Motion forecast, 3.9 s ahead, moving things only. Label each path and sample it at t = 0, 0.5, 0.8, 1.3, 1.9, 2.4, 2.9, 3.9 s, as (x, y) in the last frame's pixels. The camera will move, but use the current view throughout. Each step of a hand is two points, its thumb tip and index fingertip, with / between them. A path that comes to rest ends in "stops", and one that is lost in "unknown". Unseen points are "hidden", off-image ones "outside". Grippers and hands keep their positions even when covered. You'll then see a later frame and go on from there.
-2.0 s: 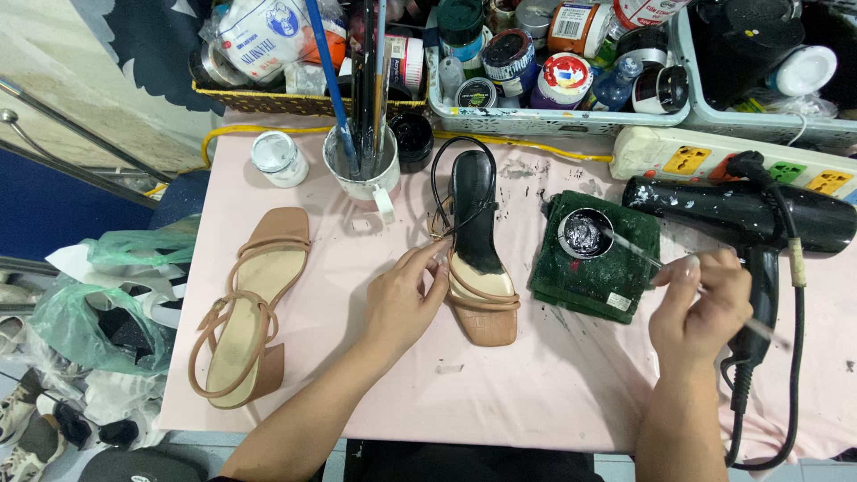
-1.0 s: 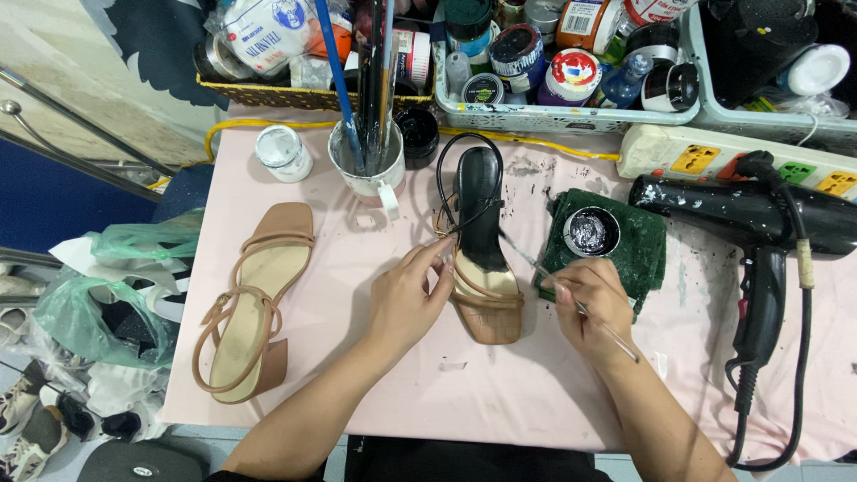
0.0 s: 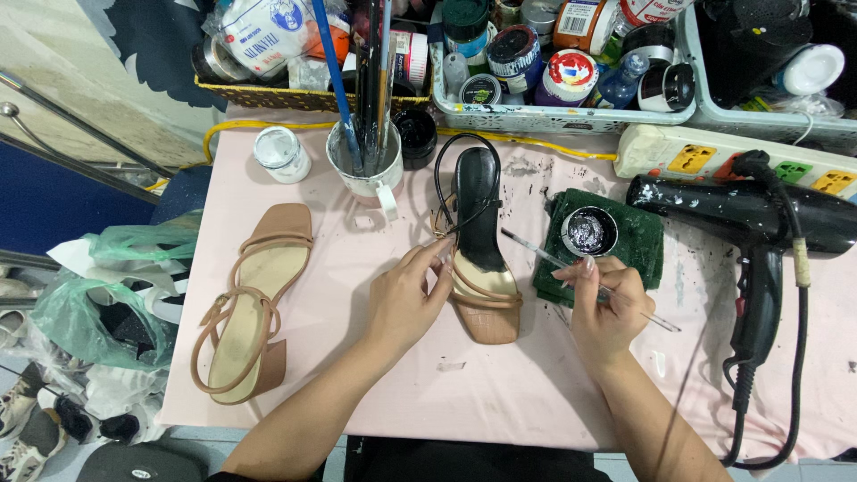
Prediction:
thin paintbrush: (589, 280) (563, 291) (559, 293) (568, 304) (572, 297) (578, 293) (571, 291) (528, 295)
right hand: (586, 259)/(592, 283) (554, 277)/(570, 288) (550, 282)/(566, 294) (549, 278)/(569, 294) (557, 286)/(575, 298) (560, 279)/(573, 290) (553, 284)/(575, 293) (513, 292)/(521, 287)

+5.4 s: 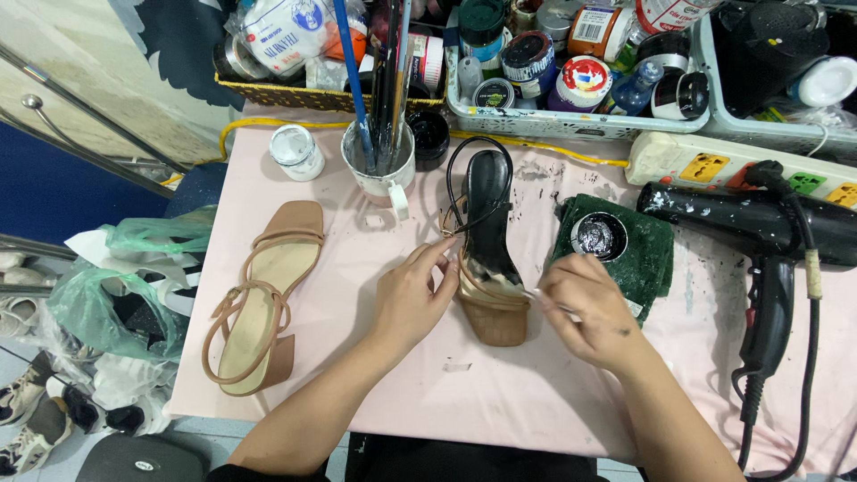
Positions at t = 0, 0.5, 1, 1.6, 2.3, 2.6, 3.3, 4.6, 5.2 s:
thin paintbrush: (556, 304) (739, 260) (687, 270) (707, 282) (560, 295) (551, 296) (554, 300) (610, 301) (532, 301)
left hand: (453, 269)/(455, 238) (450, 269)/(449, 239) (451, 272)/(454, 239) (450, 270)/(451, 239) (448, 270)/(451, 238) (449, 271)/(450, 238) (447, 268)/(447, 238) (437, 247)/(426, 242) (421, 243)/(425, 231)
right hand: (544, 302)/(555, 307) (744, 237)/(733, 262) (673, 239)/(677, 265) (716, 270)/(687, 276) (537, 282)/(548, 286) (531, 286)/(543, 287) (530, 284)/(544, 286) (596, 282)/(599, 290) (506, 282)/(527, 290)

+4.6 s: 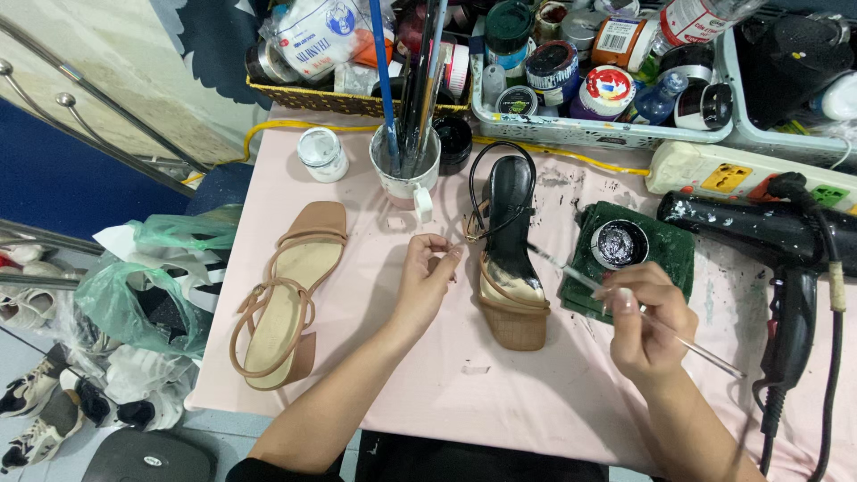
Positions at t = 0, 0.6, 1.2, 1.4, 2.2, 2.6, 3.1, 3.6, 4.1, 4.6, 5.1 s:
thin paintbrush: (636, 309) (551, 305) (558, 310) (568, 323) (585, 315) (584, 304) (582, 301) (605, 310) (698, 326) (633, 297) (619, 306)
left hand: (458, 250)/(447, 245) (444, 246)/(447, 234) (442, 247)/(447, 235) (442, 247)/(447, 235) (441, 247)/(446, 234) (442, 247)/(447, 235) (442, 246)/(447, 234) (444, 249)/(450, 237) (453, 251)/(464, 239) (459, 255)/(465, 228) (460, 261)/(466, 227)
right hand: (621, 290)/(625, 298) (530, 288)/(551, 296) (535, 289)/(556, 299) (538, 293)/(560, 309) (548, 295)/(566, 306) (552, 294)/(572, 306) (552, 288)/(565, 296) (580, 294)/(590, 304) (671, 302)/(674, 314) (593, 267)/(607, 285) (582, 277)/(601, 293)

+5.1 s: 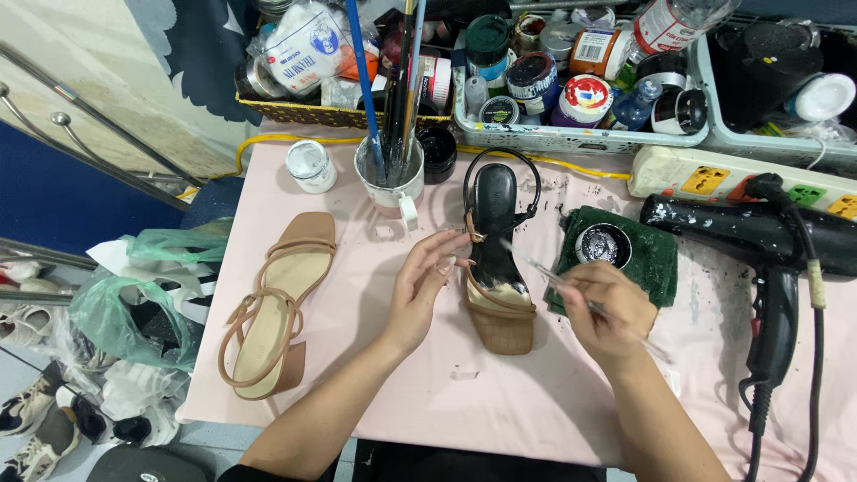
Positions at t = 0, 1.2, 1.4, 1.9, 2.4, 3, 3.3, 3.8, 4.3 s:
thin paintbrush: (587, 301) (664, 359) stops
black hair dryer: (774, 244) (786, 247) (782, 248) (770, 250) (797, 203) (726, 246) (703, 257) stops
left hand: (447, 266)/(452, 232) (441, 263)/(450, 238) (441, 264)/(451, 240) (443, 267)/(449, 240) (447, 265)/(451, 240) (457, 283)/(462, 249) (459, 287)/(465, 251) (463, 280)/(460, 256) (461, 283)/(460, 257)
right hand: (564, 278)/(584, 293) (760, 333)/(810, 317) (751, 316)/(799, 311) (784, 350)/(775, 339) (766, 311)/(797, 284) (728, 311)/(755, 287) (720, 317)/(750, 284) (723, 317)/(747, 280) (720, 307)/(750, 281)

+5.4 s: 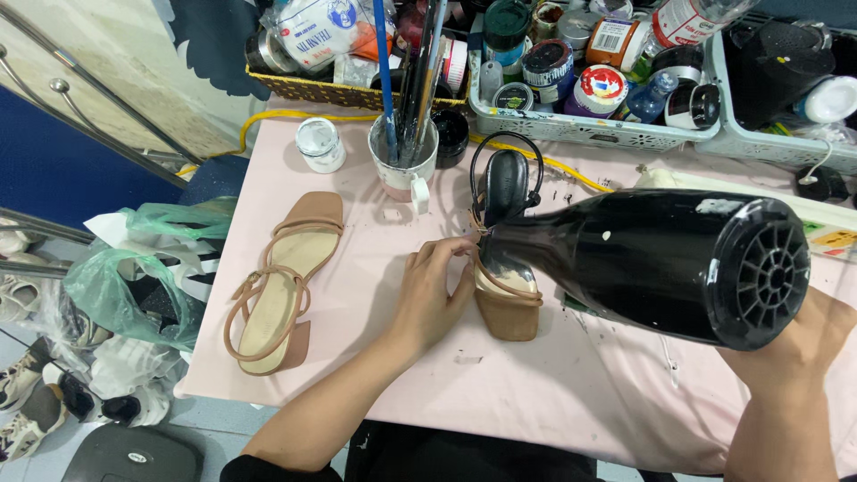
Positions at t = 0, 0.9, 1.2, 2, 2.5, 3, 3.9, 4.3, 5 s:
black hair dryer: (669, 265) (701, 233) (670, 212) (713, 228) (694, 250) (708, 250) (728, 259) (757, 241) (759, 259)
right hand: (716, 280)/(729, 276) (689, 263)/(732, 243) (673, 256)/(708, 243) (705, 285)/(732, 257) (702, 299)/(734, 271) (710, 297)/(742, 273) (714, 292)/(763, 261) (717, 278)/(767, 255) (812, 279)/(801, 244)

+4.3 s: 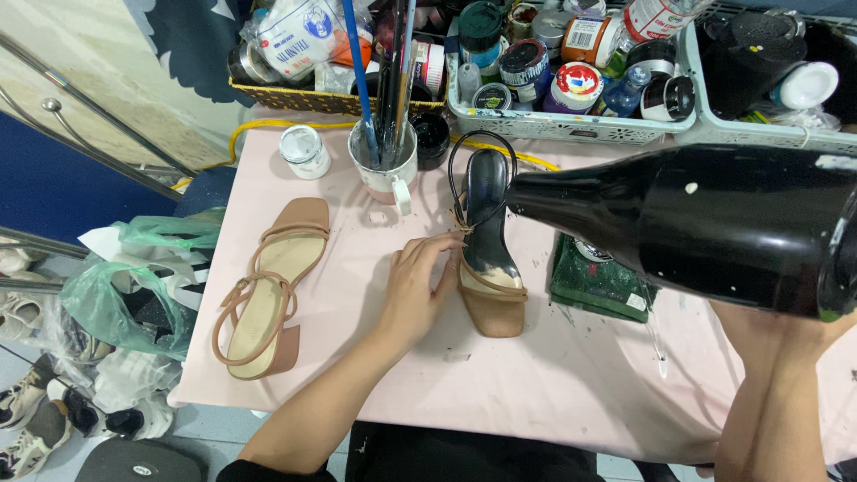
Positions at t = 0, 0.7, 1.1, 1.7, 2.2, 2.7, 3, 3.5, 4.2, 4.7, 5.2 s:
black hair dryer: (730, 228) (732, 245) (800, 200) (748, 275) (716, 308) (719, 318) (717, 301) (722, 303) (730, 298) (728, 273) (753, 262)
folded green cloth: (601, 277) (601, 277) (601, 277) (601, 277) (608, 272) (619, 272) (612, 271) stops
white power strip with colored sockets: (804, 224) (804, 224) (804, 224) (804, 224) (804, 224) (804, 224) (804, 224) (804, 224) (820, 203) (820, 187) (827, 182)
left hand: (454, 264)/(458, 243) (454, 265)/(458, 248) (454, 266)/(460, 246) (499, 288)/(504, 265) (571, 278)/(553, 266) (556, 281)/(538, 286) (556, 281)/(532, 264) (585, 214)/(590, 206) (637, 159)/(650, 155) (631, 160)/(657, 141) (633, 157)/(666, 133)
right hand: (695, 265)/(740, 241) (782, 261)/(773, 228) (772, 278)/(799, 282) (753, 351)/(730, 346) (751, 389)/(716, 389) (760, 396)/(716, 393) (754, 370)/(712, 370) (760, 375)/(731, 386) (748, 365)/(731, 381) (752, 336)/(736, 358) (756, 320)/(740, 335)

